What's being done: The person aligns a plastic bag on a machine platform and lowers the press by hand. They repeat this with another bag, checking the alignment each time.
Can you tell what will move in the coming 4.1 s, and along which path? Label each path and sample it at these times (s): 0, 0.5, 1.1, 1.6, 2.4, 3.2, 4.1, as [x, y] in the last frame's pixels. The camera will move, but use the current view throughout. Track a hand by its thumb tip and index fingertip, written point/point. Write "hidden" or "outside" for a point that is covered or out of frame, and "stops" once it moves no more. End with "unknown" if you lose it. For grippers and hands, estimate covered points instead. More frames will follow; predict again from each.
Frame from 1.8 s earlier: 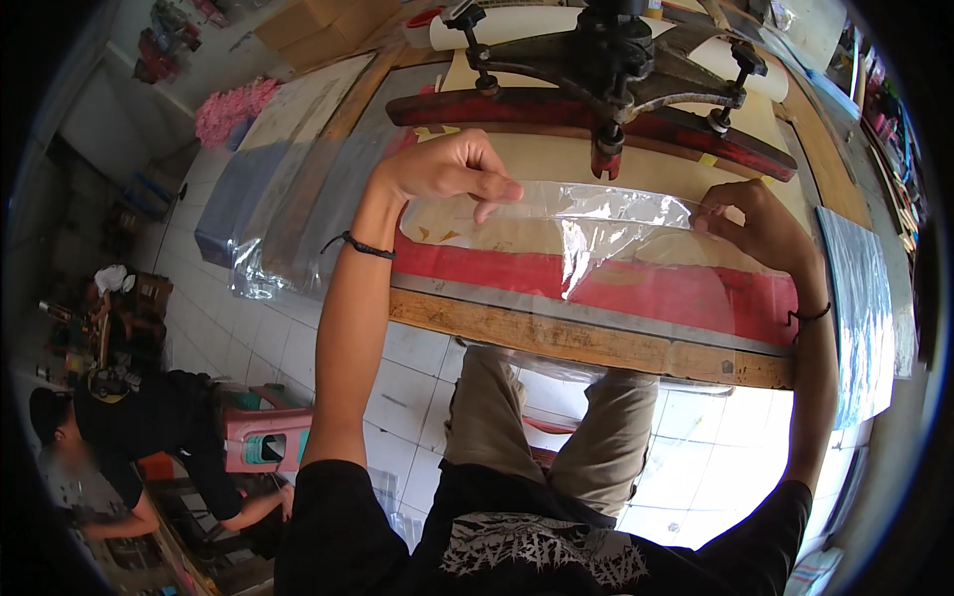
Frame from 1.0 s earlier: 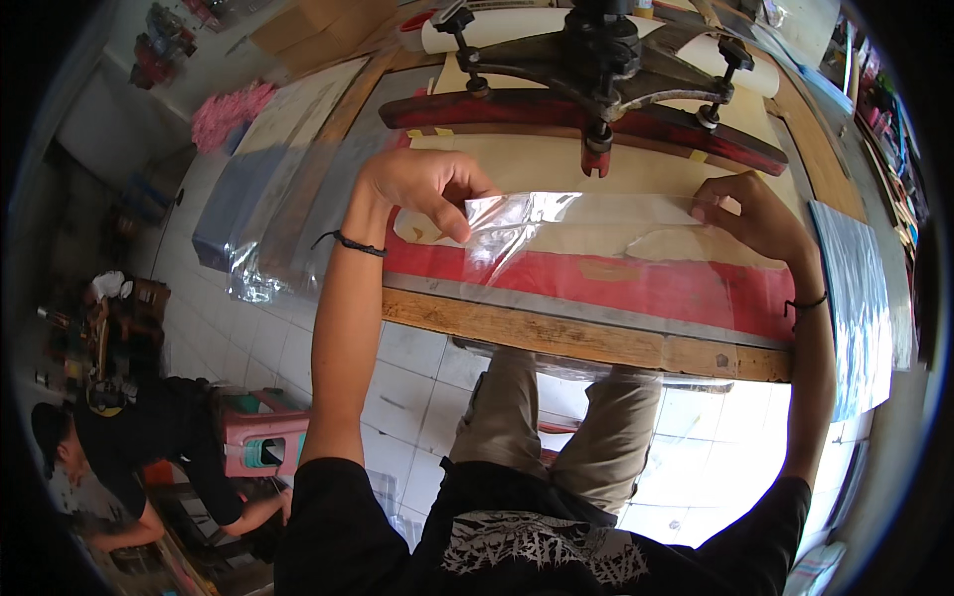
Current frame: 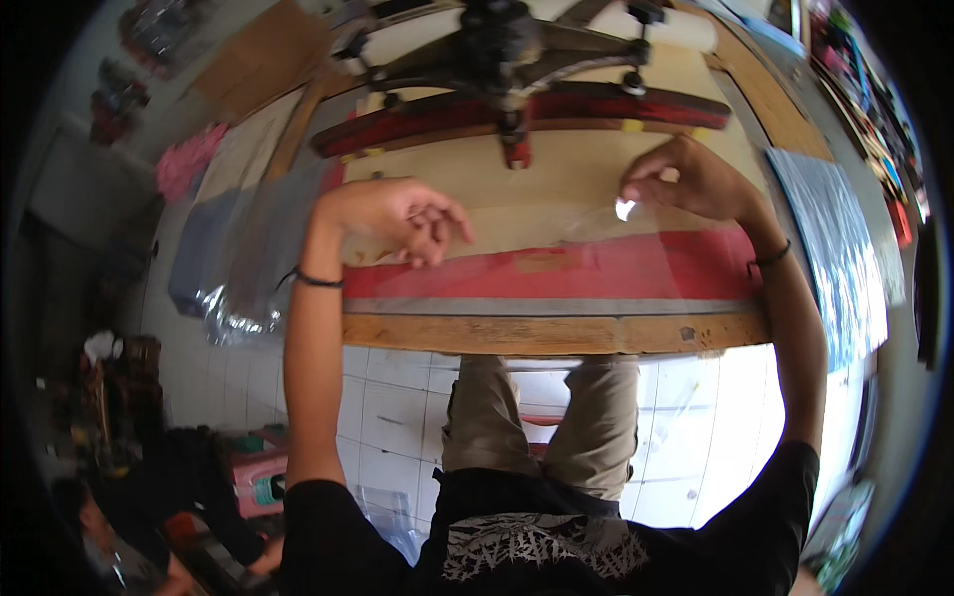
clear plastic bag: [544, 280] [583, 282] [213, 265] [261, 288] hidden hidden hidden
bunch of clear plastic bags: [265, 261] [265, 261] [265, 261] [265, 261] [265, 261] [265, 268] [156, 224]
left hand: [438, 261]/[470, 243] [530, 272]/[532, 256] [170, 310]/[183, 318] [227, 311]/[237, 315] [189, 275]/[196, 273] [214, 326]/[223, 334] [107, 303]/[96, 248]
right hand: [632, 196]/[632, 197] [628, 168]/[628, 185] [626, 180]/[633, 189] [633, 178]/[641, 182] [641, 169]/[648, 174] [639, 171]/[640, 168] [642, 179]/[638, 177]

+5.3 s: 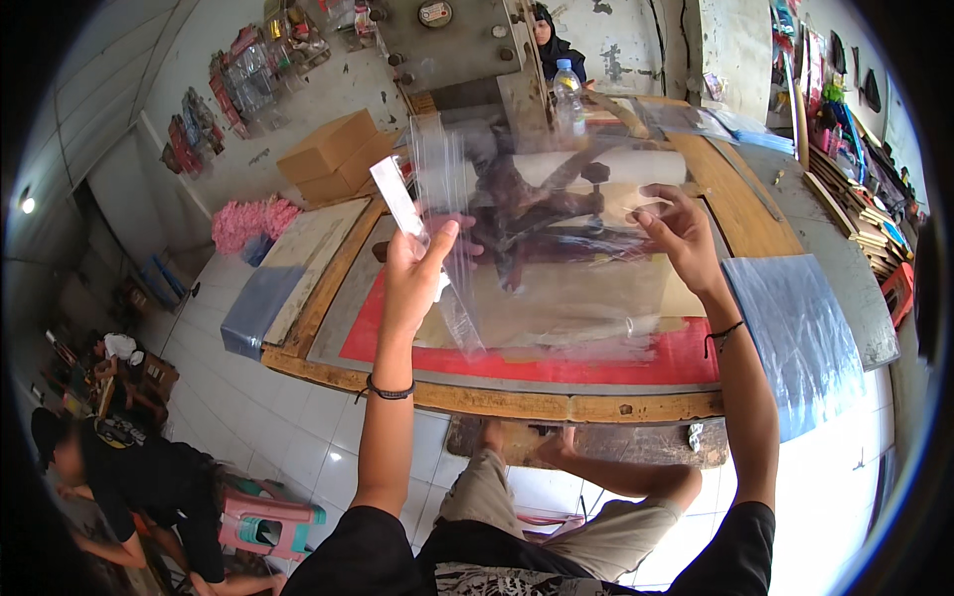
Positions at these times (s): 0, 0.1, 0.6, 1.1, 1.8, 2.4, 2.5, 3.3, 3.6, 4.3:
bunch of clear plastic bags: [544, 246] [545, 244] [543, 231] [549, 236] [550, 237] [563, 224] [565, 224] [563, 185] [582, 301] [625, 320]
left hand: [449, 223]/[446, 207] [461, 219]/[453, 200] [395, 200]/[383, 159] [427, 201]/[425, 175] [462, 189]/[461, 186] [488, 233]/[487, 217] [492, 250]/[491, 235] [482, 250]/[475, 232] [492, 317]/[477, 295] [510, 345]/[508, 328]
right hand: [645, 216]/[640, 193] [647, 214]/[646, 192] [661, 203]/[654, 186] [654, 209]/[651, 184] [656, 207]/[653, 192] [673, 201]/[674, 180] [674, 200]/[671, 179] [670, 214]/[668, 200] [643, 233]/[640, 217] [669, 218]/[656, 217]

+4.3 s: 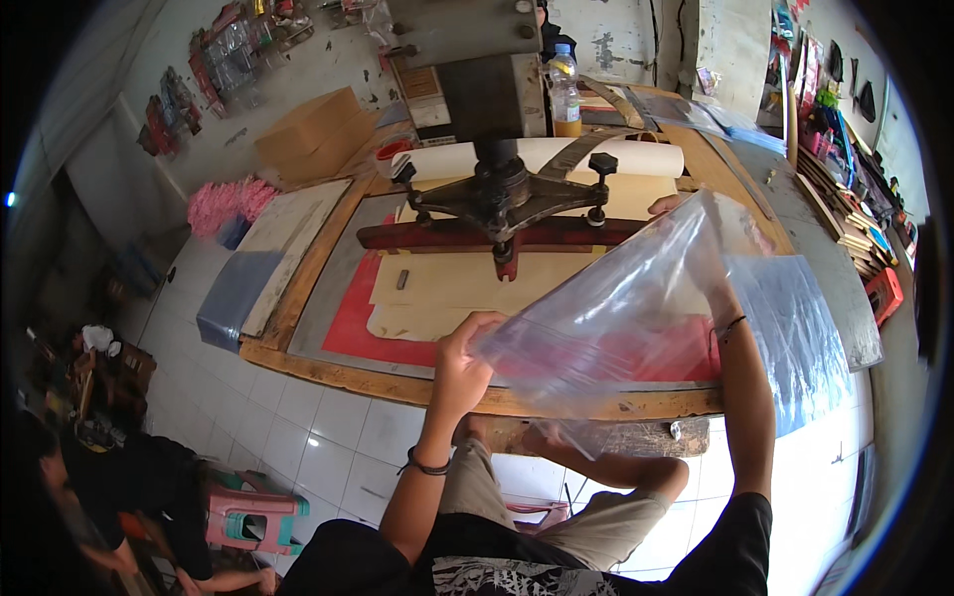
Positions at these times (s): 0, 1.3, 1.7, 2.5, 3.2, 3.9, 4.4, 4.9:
bunch of clear plastic bags: [619, 313] [573, 200] [582, 258] [491, 215] [507, 212] [497, 245] [508, 257] [539, 325]
left hand: [501, 339]/[500, 320] [485, 386]/[444, 277] [492, 337]/[440, 257] [405, 277]/[404, 270] [391, 220]/[383, 211] [375, 253]/[361, 237] [421, 331]/[421, 318] [443, 404]/[449, 384]
right hand: [668, 211]/[653, 208] [620, 110]/[643, 79] [605, 221]/[601, 184] [600, 227]/[616, 197] [597, 227]/[598, 221] [611, 223]/[608, 209] [618, 214]/[602, 219] [647, 250]/[648, 247]

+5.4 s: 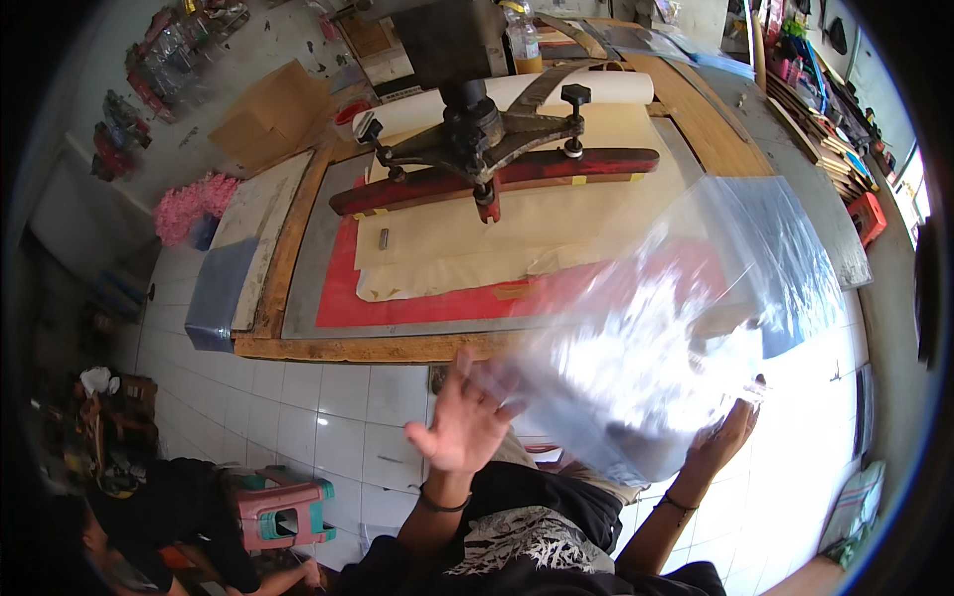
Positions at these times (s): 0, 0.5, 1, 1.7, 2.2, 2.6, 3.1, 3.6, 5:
bunch of clear plastic bags: [634, 343] [599, 361] [586, 359] [582, 371] [590, 361] [598, 377] [592, 384] [602, 198] [572, 169]
left hand: [421, 429]/[481, 344] [533, 418]/[543, 404] [508, 410]/[514, 397] [503, 428]/[506, 409] [511, 400]/[514, 386] [524, 397]/[526, 383] [514, 384]/[509, 364] [486, 236]/[480, 197] [437, 194]/[456, 173]
right hand: [731, 396]/[738, 380] [695, 419]/[699, 400] [678, 405]/[709, 372] [711, 346]/[724, 331] [688, 398]/[686, 376] [676, 389]/[687, 359] [683, 365]/[687, 345] [718, 241]/[723, 199] [703, 183]/[702, 157]

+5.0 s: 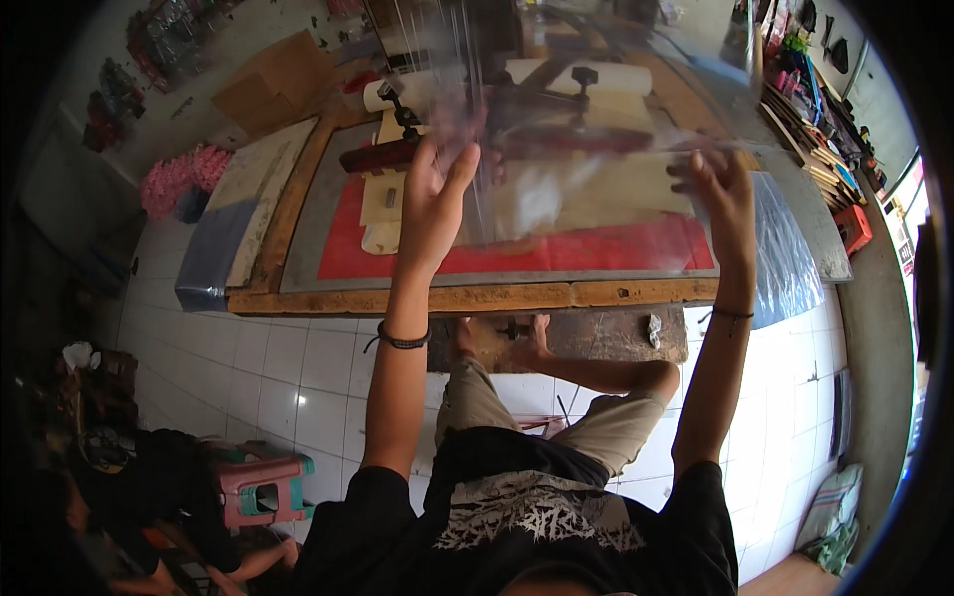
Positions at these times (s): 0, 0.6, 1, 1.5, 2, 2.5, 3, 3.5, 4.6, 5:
bunch of clear plastic bags: [581, 134] [577, 147] [571, 137] [573, 138] [560, 153] [603, 214] [619, 279] [614, 278] [594, 289] [592, 275]
left hand: [465, 141]/[479, 128] [465, 135]/[477, 126] [454, 126]/[466, 119] [448, 130]/[462, 131] [464, 173]/[471, 173] [553, 276]/[558, 263] [615, 339]/[616, 348] [540, 321]/[538, 309] [524, 308]/[508, 287] [508, 299]/[510, 297]
right hand: [692, 156]/[692, 138] [676, 146]/[675, 133] [679, 151]/[678, 126] [671, 145]/[675, 128] [643, 183]/[642, 159] [734, 150]/[737, 117] [676, 201]/[679, 163] [554, 335]/[562, 281] [867, 224]/[862, 170] [557, 312]/[551, 268]

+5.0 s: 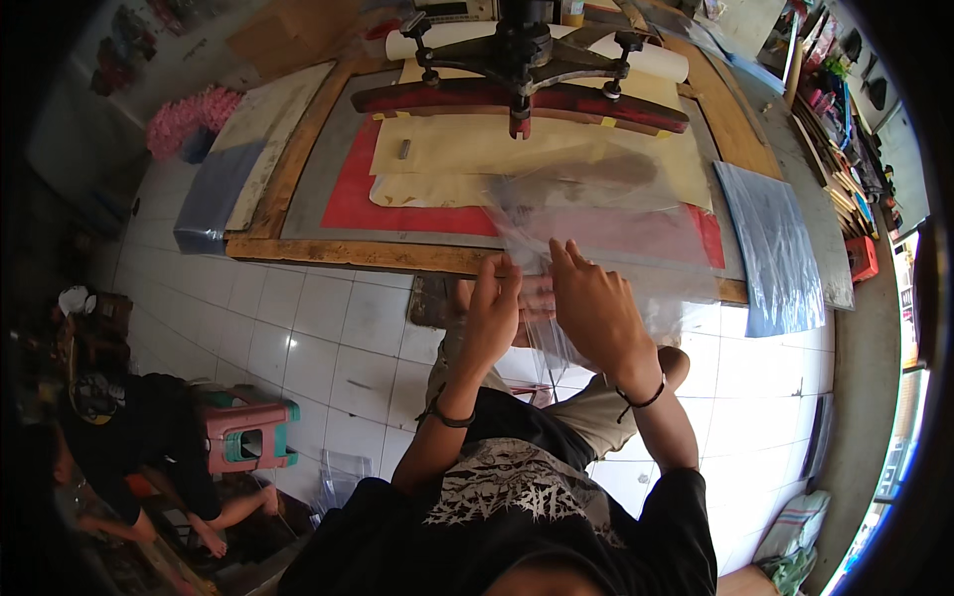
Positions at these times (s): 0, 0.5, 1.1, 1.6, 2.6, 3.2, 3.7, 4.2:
left hand: [514, 266]/[517, 263] [514, 268]/[525, 246] [507, 260]/[525, 252] [518, 254]/[506, 229] [510, 228]/[520, 230] [509, 217]/[534, 216] [501, 215]/[522, 210] [501, 213]/[519, 210]
right hand: [563, 285]/[563, 239] [885, 320]/[902, 273] [541, 305]/[535, 246] [568, 306]/[572, 269] [678, 250]/[699, 243] [682, 245]/[696, 242] [688, 241]/[697, 232] [709, 250]/[714, 246]

